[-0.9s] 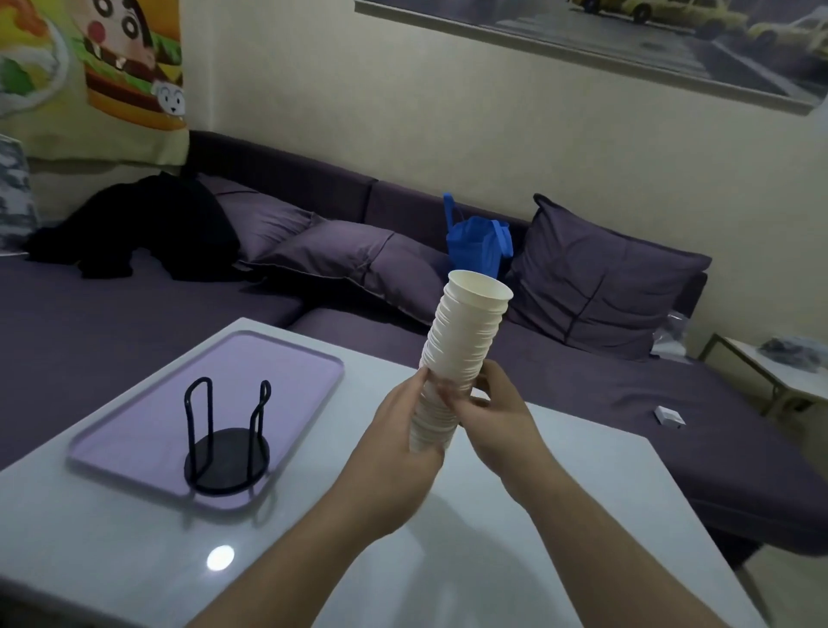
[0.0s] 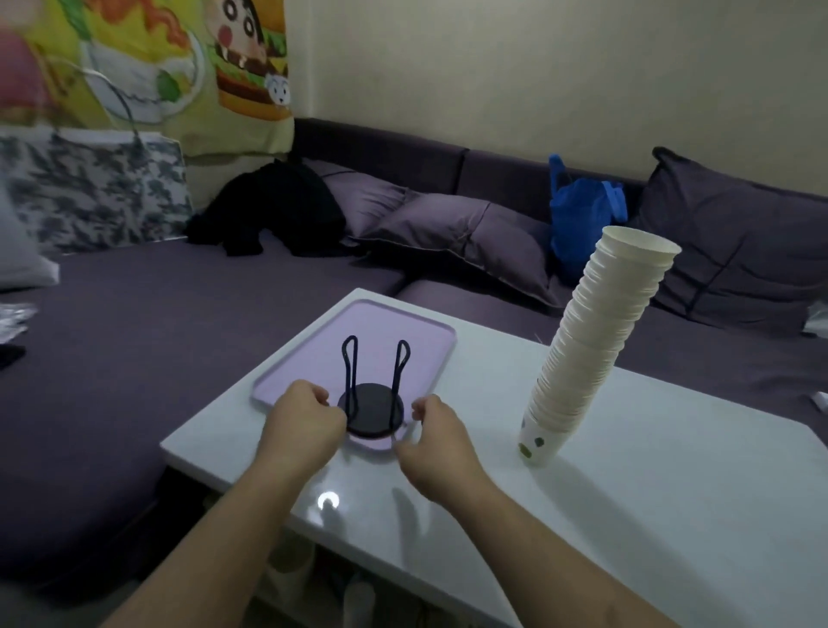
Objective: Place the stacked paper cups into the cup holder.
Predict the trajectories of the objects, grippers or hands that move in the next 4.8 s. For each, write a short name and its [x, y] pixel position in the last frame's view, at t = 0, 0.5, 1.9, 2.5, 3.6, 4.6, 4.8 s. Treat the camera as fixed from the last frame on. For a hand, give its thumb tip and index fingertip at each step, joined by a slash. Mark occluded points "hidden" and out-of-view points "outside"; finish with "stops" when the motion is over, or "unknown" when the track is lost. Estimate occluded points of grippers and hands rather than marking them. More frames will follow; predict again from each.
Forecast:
stack of white paper cups: [589, 347] [589, 347] [589, 347] [585, 331] [605, 312] [504, 362] [506, 362]
black wire cup holder: [371, 403] [371, 400] [476, 478] [476, 478] [476, 478] [476, 490] [475, 493]
left hand: [325, 416]/[322, 395] [338, 430]/[340, 410] [505, 335]/[515, 290] [622, 232]/[593, 245] [519, 459]/[495, 416] [466, 477]/[471, 412] [473, 481]/[469, 411]
right hand: [397, 440]/[412, 406] [384, 439]/[390, 402] [559, 480]/[578, 456] [567, 446]/[580, 415] [709, 228]/[759, 171] [517, 320]/[536, 266] [529, 316]/[533, 284]

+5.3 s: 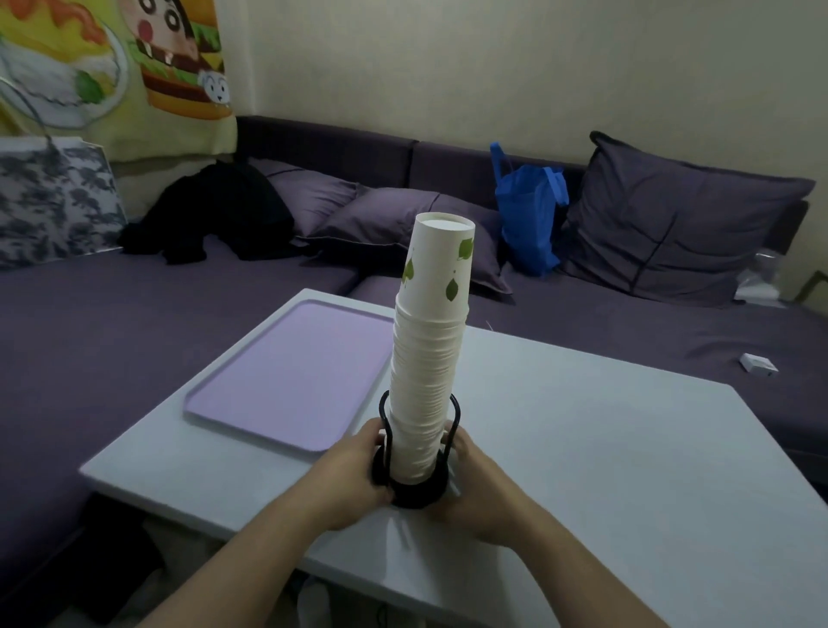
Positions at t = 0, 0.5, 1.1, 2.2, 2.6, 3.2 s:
stack of white paper cups: [427, 351] [429, 351] [435, 355] [322, 289] [300, 290] [302, 289]
black wire cup holder: [414, 484] [413, 485] [417, 490] [317, 414] stops
left hand: [391, 490]/[395, 426] [399, 506]/[398, 433] [405, 509]/[403, 436] [296, 434]/[309, 377] [289, 438]/[300, 379] [298, 423]/[302, 370]
right hand: [425, 502]/[420, 429] [424, 502]/[412, 436] [422, 508]/[412, 438] [330, 422]/[313, 373] [323, 427]/[309, 379] [307, 415]/[312, 365]

